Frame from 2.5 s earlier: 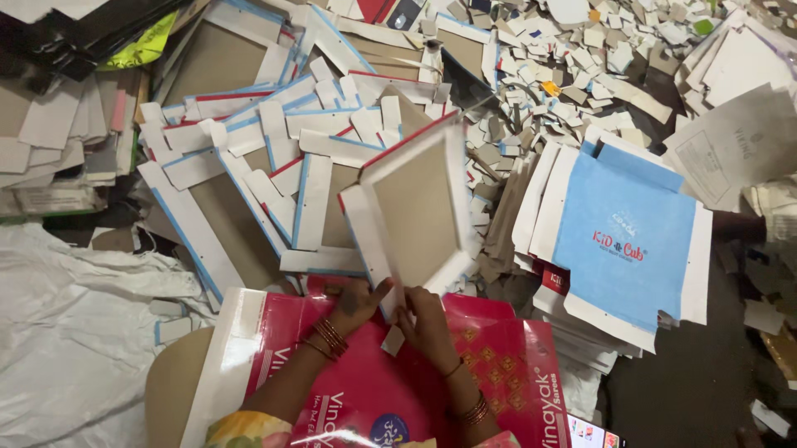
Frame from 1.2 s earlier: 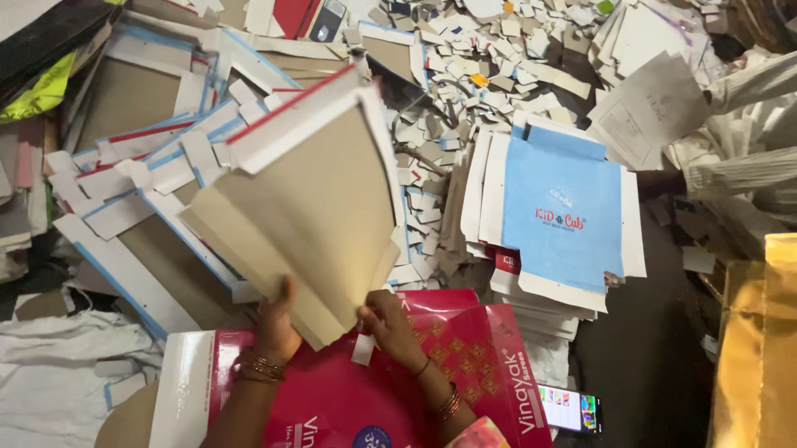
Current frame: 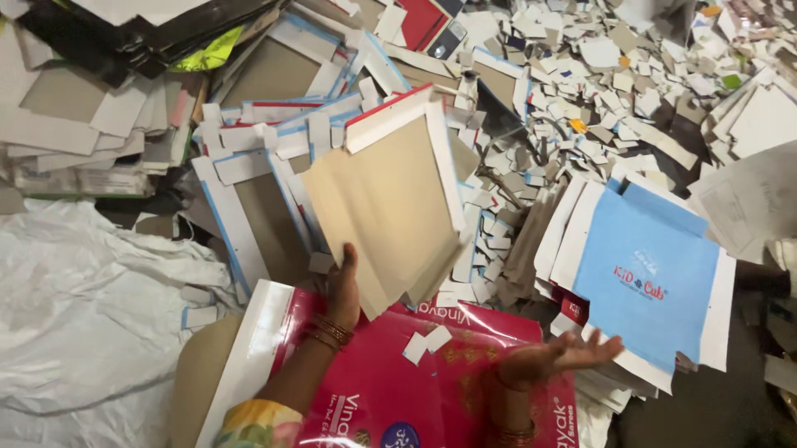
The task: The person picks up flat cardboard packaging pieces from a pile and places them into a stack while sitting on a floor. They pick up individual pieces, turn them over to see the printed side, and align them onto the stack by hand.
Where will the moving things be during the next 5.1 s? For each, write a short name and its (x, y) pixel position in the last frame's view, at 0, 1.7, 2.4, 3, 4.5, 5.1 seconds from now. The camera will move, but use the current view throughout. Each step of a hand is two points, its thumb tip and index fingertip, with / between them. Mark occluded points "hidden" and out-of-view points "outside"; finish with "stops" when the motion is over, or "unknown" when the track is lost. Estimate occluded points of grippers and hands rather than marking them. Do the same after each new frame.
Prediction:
brown cardboard box blank with red-edged white flaps: (389, 205) (420, 256) (435, 260) (459, 222) (389, 223) (403, 233)
plain blue Kid Cub box blank: (645, 276) (645, 276) (645, 276) (645, 276) (639, 277) (721, 318)
left hand: (346, 249)/(356, 248) (363, 275)/(398, 280) (382, 291)/(382, 276) (413, 328)/(418, 307) (342, 248)/(359, 243) (349, 250)/(366, 246)
right hand: (568, 341)/(608, 345) (516, 300)/(505, 285) (506, 318)/(500, 308) (513, 310)/(503, 289) (612, 357)/(619, 376) (663, 370)/(687, 377)

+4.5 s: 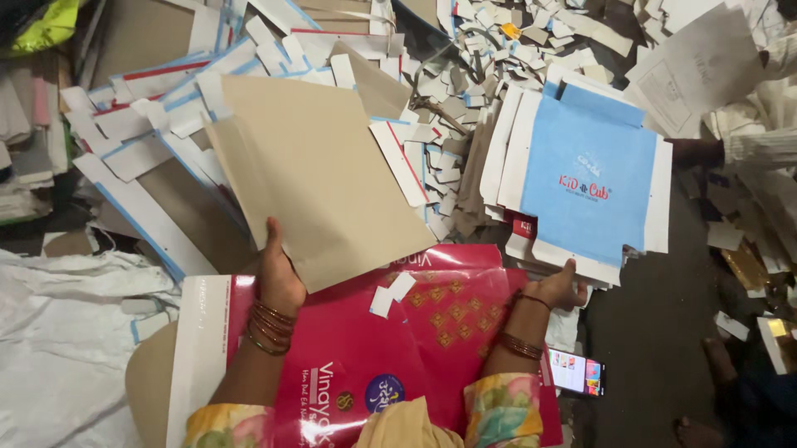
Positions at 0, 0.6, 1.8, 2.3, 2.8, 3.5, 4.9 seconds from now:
brown cardboard box blank with red-edged white flaps: (318, 180) (337, 188) (377, 178) (381, 189) (351, 204) (394, 161) (659, 128)
plain blue Kid Cub box blank: (588, 180) (664, 207) (613, 199) (613, 199) (613, 199) (613, 199) hidden
left hand: (269, 220)/(291, 209) (278, 219)/(300, 209) (289, 230)/(293, 224) (296, 233)/(292, 217) (255, 215)/(269, 207) (322, 232)/(347, 228) (361, 255)/(358, 241)
right hand: (570, 263)/(579, 278) (614, 269)/(637, 269) (492, 224)/(482, 213) (456, 224)/(466, 211) (454, 249)/(447, 249) (453, 241)/(428, 230) (663, 214)/(660, 208)

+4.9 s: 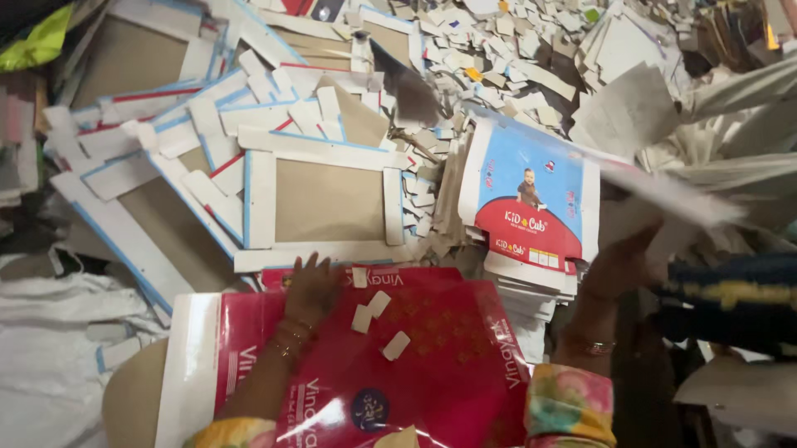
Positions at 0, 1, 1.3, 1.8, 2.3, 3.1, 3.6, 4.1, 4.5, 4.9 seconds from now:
blue Kid Cub box blank with folded white flaps: (326, 202) (326, 202) (326, 202) (326, 202) (360, 244) (378, 194) (428, 160) (466, 228) (405, 204) (356, 224)
left hand: (347, 280)/(344, 266) (368, 353)/(386, 336) (344, 287)/(346, 276) (296, 267)/(289, 242) (264, 249)/(244, 253) (346, 269)/(343, 259) (350, 290)/(356, 280) (366, 307)/(365, 315) (364, 310)/(368, 303) (354, 299)/(355, 305)
right hand: (618, 242)/(615, 237) (475, 304)/(478, 283) (386, 338)/(382, 346) (338, 383)/(327, 393) (340, 312)/(338, 305) (380, 289)/(377, 278) (373, 308)/(366, 293) (358, 324)/(352, 326) (365, 325)/(352, 305) (357, 316)/(353, 315)

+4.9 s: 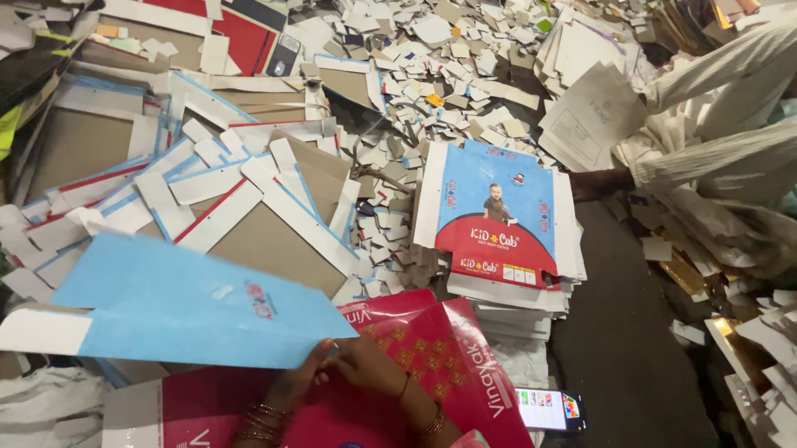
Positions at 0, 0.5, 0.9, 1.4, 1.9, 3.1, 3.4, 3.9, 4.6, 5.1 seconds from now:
blue Kid Cub box blank with folded white flaps: (199, 309) (214, 304) (233, 288) (190, 306) (201, 303) (336, 275) (301, 299) (289, 270) (260, 282) (211, 299)
left hand: (327, 344)/(331, 349) (324, 343)/(327, 345) (320, 345)/(323, 354) (324, 345)/(326, 329) (302, 335)/(296, 327) (234, 336)/(218, 302) (216, 326)/(162, 316) (330, 353)/(331, 358) (336, 354)/(334, 358) (320, 338)/(324, 346)
right hand: (327, 364)/(323, 363) (326, 361)/(322, 345) (321, 370)/(322, 348) (321, 371)/(323, 352) (324, 387)/(323, 377) (470, 323)/(437, 280) (394, 322)/(382, 306) (382, 316)/(377, 305) (342, 369)/(331, 362) (333, 364)/(329, 357)

